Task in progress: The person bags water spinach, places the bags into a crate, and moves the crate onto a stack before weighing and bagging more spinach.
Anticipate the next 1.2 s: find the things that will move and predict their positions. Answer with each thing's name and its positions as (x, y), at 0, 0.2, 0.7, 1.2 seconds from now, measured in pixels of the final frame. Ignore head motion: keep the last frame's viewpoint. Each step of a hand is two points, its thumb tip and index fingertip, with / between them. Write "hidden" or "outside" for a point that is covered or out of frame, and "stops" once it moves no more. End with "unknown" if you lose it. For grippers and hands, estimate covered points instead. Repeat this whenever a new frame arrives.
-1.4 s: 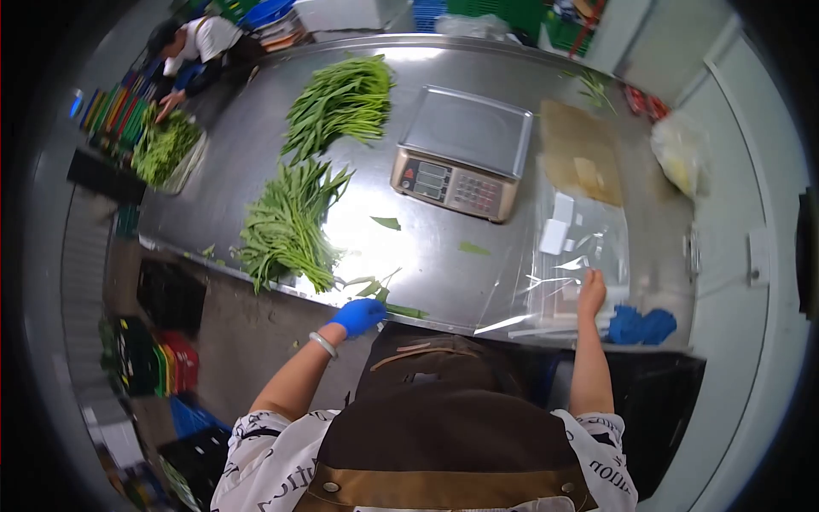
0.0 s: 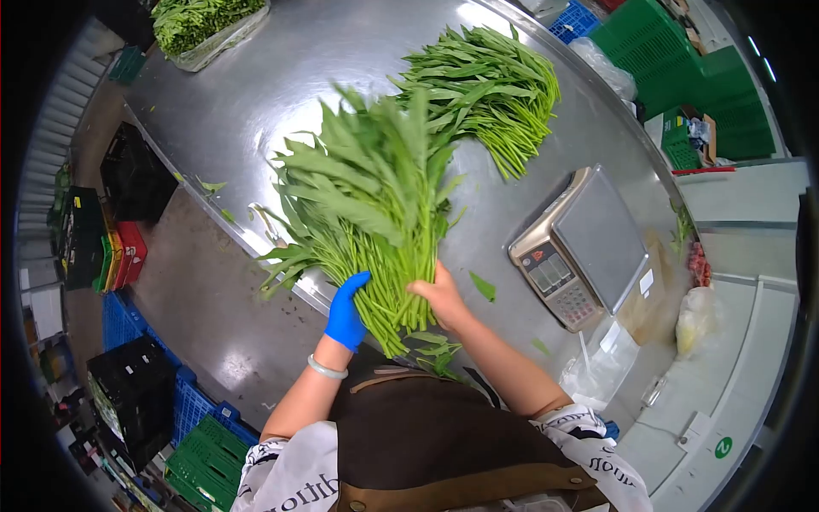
bunch of water spinach: (375, 224) (400, 237) (422, 230) (449, 229)
left hand: (365, 277)/(377, 267) (383, 282)/(396, 275) (404, 284)/(406, 274) (416, 290)/(412, 275)
right hand: (409, 284)/(408, 261) (420, 290)/(420, 272) (428, 296)/(438, 263) (457, 299)/(463, 258)

